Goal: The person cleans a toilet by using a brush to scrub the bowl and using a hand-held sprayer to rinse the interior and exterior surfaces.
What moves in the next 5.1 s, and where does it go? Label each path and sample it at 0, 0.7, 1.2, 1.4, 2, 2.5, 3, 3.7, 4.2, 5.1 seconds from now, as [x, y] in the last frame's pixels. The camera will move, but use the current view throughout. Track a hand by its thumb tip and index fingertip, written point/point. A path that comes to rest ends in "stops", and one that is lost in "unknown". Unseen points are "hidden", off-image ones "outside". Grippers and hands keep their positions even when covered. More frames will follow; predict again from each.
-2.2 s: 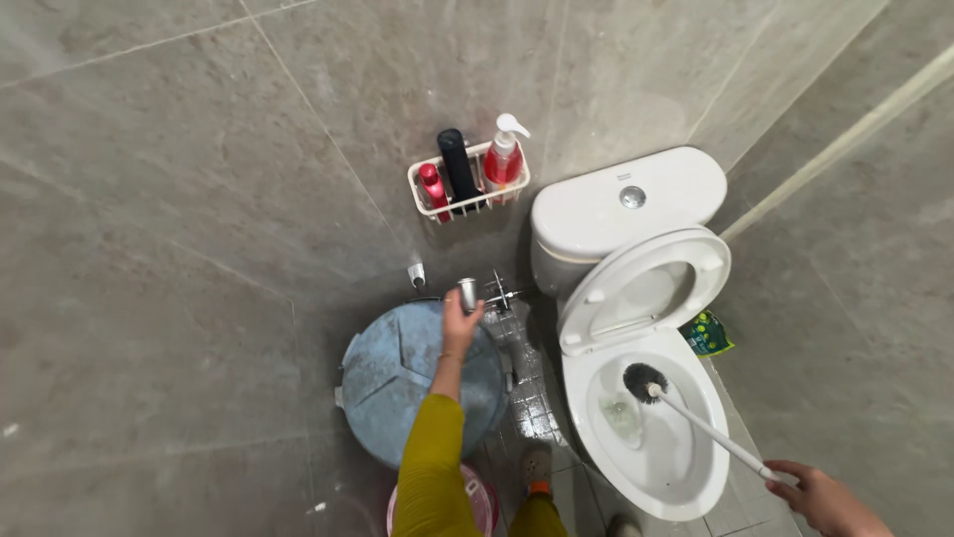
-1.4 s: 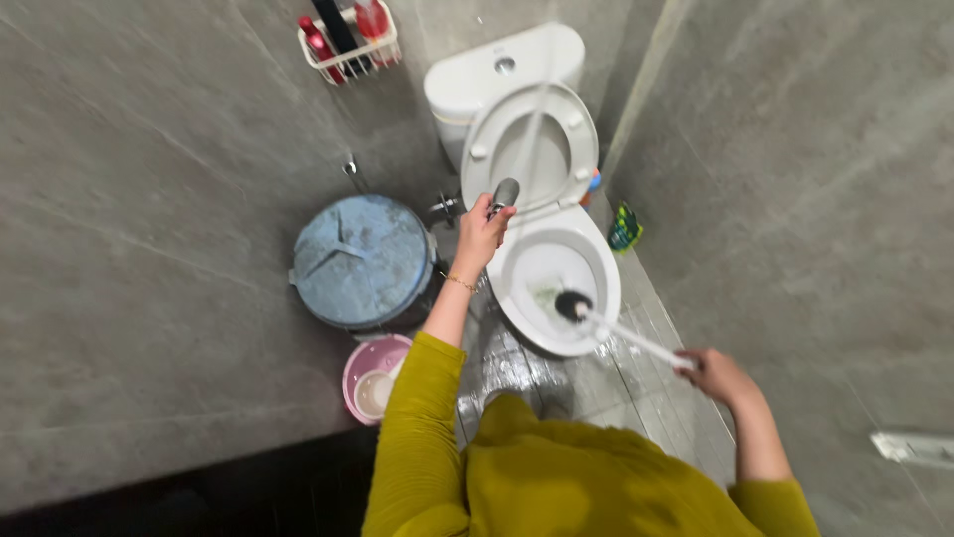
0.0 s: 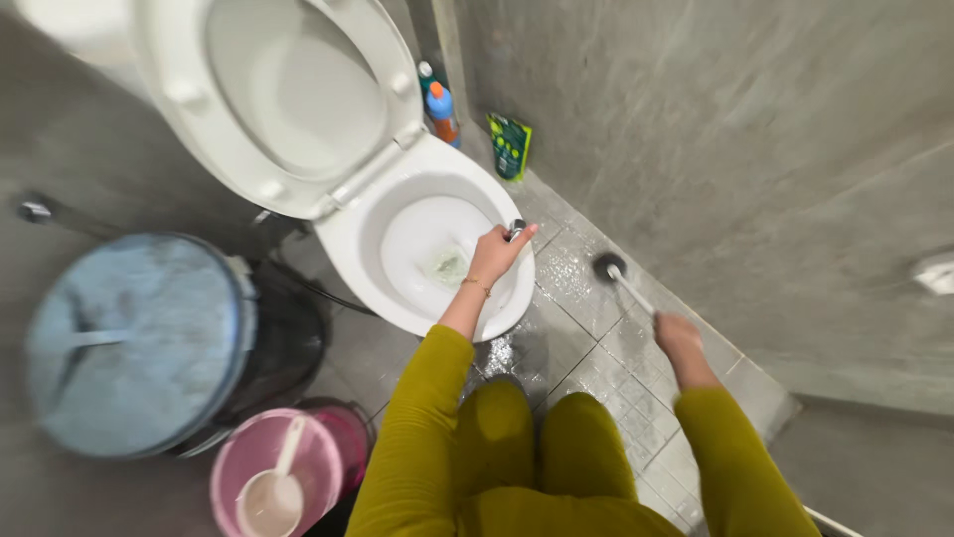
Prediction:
white toilet brush with black bristles: [629, 291] [676, 320] [757, 434] [771, 440] outside outside [771, 444] [607, 318] [713, 353] [604, 248]
chrome hand-held sprayer with hose: [514, 231] [553, 268] [545, 270] [551, 278] [558, 277] [563, 273] [558, 273] [560, 272] [549, 258] [270, 247]
left hand: [536, 232]/[511, 246] [570, 274]/[542, 270] [562, 271]/[539, 274] [565, 279]/[541, 285] [573, 275]/[552, 289] [581, 271]/[559, 285] [573, 276]/[552, 291] [576, 270]/[551, 286] [565, 259]/[543, 276] [288, 240]/[298, 263]
right hand: [654, 322]/[653, 319] [711, 368]/[715, 351] [760, 496]/[764, 485] [745, 469]/[750, 473] outside outside [746, 486]/[758, 489] [630, 361]/[636, 339] [733, 397]/[749, 397] [653, 278]/[679, 279]

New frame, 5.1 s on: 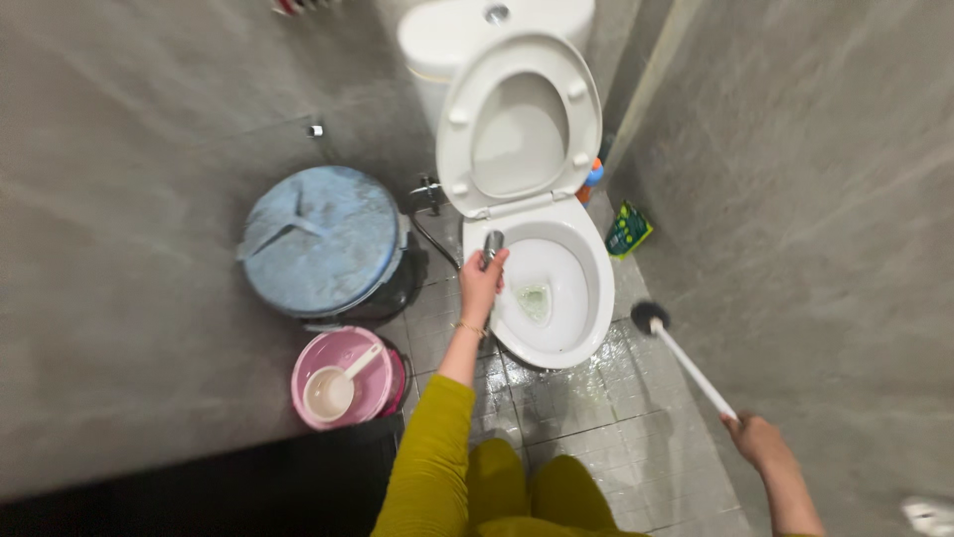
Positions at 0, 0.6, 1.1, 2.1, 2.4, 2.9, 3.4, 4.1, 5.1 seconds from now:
white toilet brush with black bristles: [686, 362] [601, 234] [654, 228] [745, 441] [728, 447] [664, 384] [666, 375] [611, 323] [621, 251]
chrome hand-held sprayer with hose: [490, 249] [437, 197] [583, 193] [628, 353] [506, 271] [459, 236] [424, 273] [349, 233] [516, 169]
left hand: [506, 252]/[498, 266] [457, 204]/[447, 218] [607, 201]/[581, 219] [652, 365]/[623, 360] [523, 269]/[508, 292] [476, 237]/[459, 259] [441, 271]/[430, 293] [357, 225]/[363, 250] [533, 165]/[517, 196]
right hand: [713, 404]/[729, 415] [658, 327]/[667, 319] [694, 325]/[708, 307] [769, 486]/[781, 485] [755, 494]/[764, 489] [701, 425]/[707, 415] [709, 424]/[716, 412] [672, 385]/[679, 371] [674, 305]/[678, 298]

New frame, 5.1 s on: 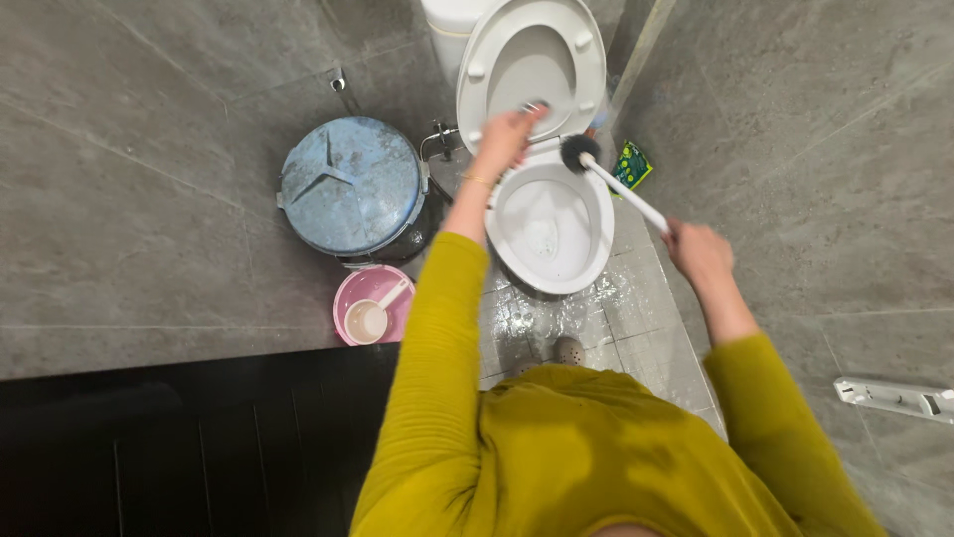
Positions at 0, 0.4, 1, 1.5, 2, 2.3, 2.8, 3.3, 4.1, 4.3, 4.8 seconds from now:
white toilet brush with black bristles: [620, 188] [576, 142] [579, 192] [677, 149] [664, 91] [631, 35] [609, 35] [599, 49] hidden hidden hidden
chrome hand-held sprayer with hose: [529, 110] [554, 129] [542, 183] [530, 198] [528, 162] [579, 97] [608, 64] [598, 88] [468, 44] [384, 1] [346, 3]
left hand: [545, 107]/[529, 137] [568, 122]/[548, 151] [562, 174]/[547, 200] [548, 187]/[539, 212] [543, 150]/[538, 181] [589, 83]/[587, 110] [624, 51]/[612, 83] [612, 80]/[603, 106] [446, 37]/[455, 54] [326, 27]/[352, 28] [296, 25]/[302, 15]
right hand: [664, 236]/[668, 230] [603, 154]/[610, 152] [618, 187]/[619, 185] [715, 148]/[708, 141] [687, 55]/[686, 52] [637, 17]/[632, 14] [606, 27]/[603, 26] [599, 23]/[603, 6] [478, 17]/[471, 49] outside/[391, 26] outside/[362, 25]

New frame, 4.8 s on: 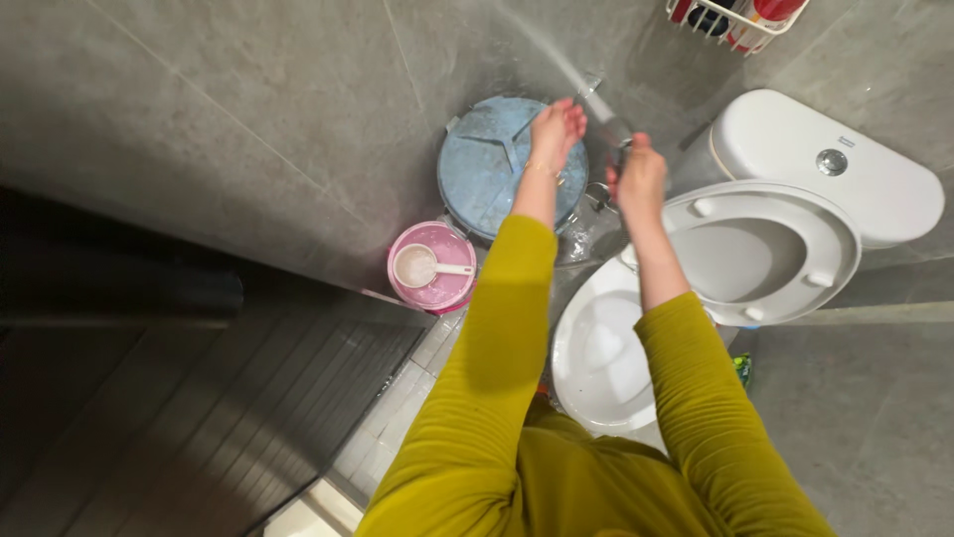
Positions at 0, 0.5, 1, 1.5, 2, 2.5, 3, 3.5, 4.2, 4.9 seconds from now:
chrome hand-held sprayer with hose: [620, 143] [684, 161] [640, 262] [537, 359] [453, 382] [432, 374] [425, 374] [475, 391] [649, 320] [695, 514]
black panelled door: [179, 380] [166, 403] [169, 482] outside outside outside outside outside outside [201, 477]
left hand: [564, 93]/[576, 90] [397, 281]/[386, 275] [451, 371]/[442, 371] [531, 518]/[516, 512] outside outside outside outside [444, 384]/[435, 369] outside
right hand: [643, 134]/[611, 164] [713, 134]/[675, 168] [633, 239]/[641, 269] [528, 349]/[548, 366] [440, 387]/[468, 388] [420, 387]/[453, 383] [414, 386]/[447, 387] [461, 390]/[488, 381] [660, 319]/[646, 342] [711, 520]/[678, 522]

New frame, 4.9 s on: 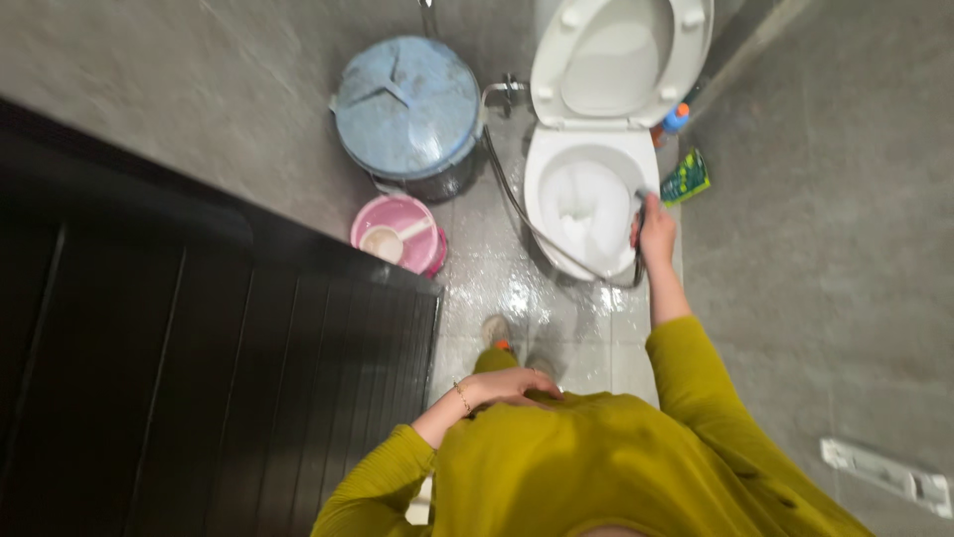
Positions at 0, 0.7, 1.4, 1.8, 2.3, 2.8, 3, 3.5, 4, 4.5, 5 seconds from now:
chrome hand-held sprayer with hose: [642, 201] [657, 226] [641, 247] [628, 254] [605, 260] [635, 287] [632, 287] [640, 220] [637, 182] [659, 156] [716, 180]
left hand: [548, 410]/[560, 400] [583, 337]/[588, 330] [494, 427]/[510, 418] [514, 349]/[517, 345] [604, 270]/[600, 286] [633, 292]/[637, 300] [629, 290]/[632, 297] [654, 234]/[651, 232] [667, 202]/[650, 198] [686, 188]/[663, 167] [738, 213]/[716, 184]
right hand: [653, 193]/[637, 220] [666, 224]/[652, 242] [644, 242]/[635, 263] [618, 245]/[616, 270] [612, 253]/[599, 278] [646, 282]/[626, 304] [643, 279]/[622, 304] [656, 219]/[639, 245] [657, 177]/[638, 203] [665, 164]/[649, 173] [714, 170]/[712, 180]

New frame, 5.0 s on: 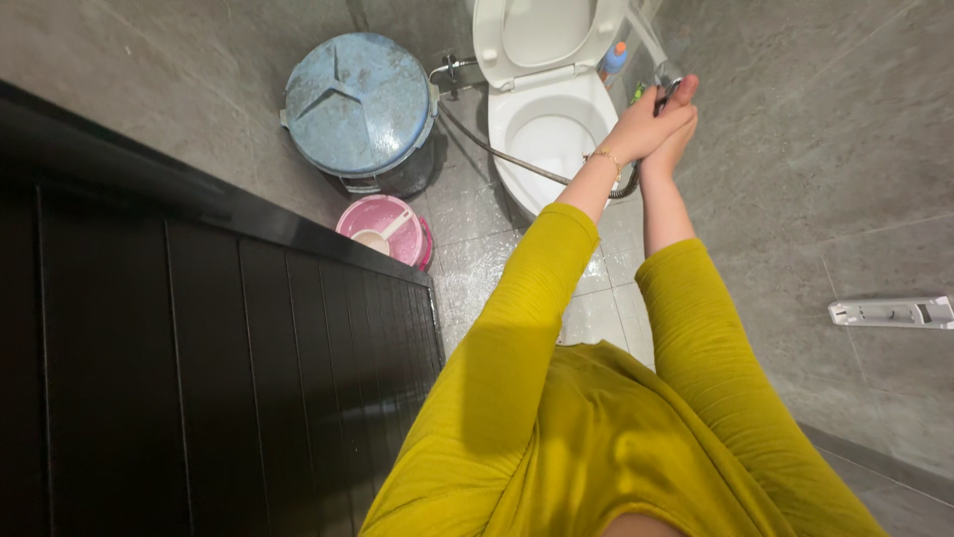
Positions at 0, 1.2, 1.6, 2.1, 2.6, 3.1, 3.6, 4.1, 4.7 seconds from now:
chrome hand-held sprayer with hose: [666, 84] [623, 14] [615, 13] [691, 55] [672, 183] [725, 285] [704, 198] [697, 222] [616, 239]
left hand: [694, 108]/[668, 88] [650, 47]/[630, 32] [647, 43]/[625, 28] [707, 91]/[700, 66] [697, 201]/[673, 186] [631, 261]/[619, 244] [593, 248]/[585, 236] [603, 260]/[597, 247] [610, 256]/[595, 243]
right hand: [663, 74]/[664, 85] [631, 15]/[620, 53] [624, 16]/[621, 51] [689, 66]/[680, 89] [689, 176]/[664, 202] [752, 280]/[699, 288] [710, 203]/[685, 212] [705, 220]/[675, 231] [630, 232]/[597, 239]

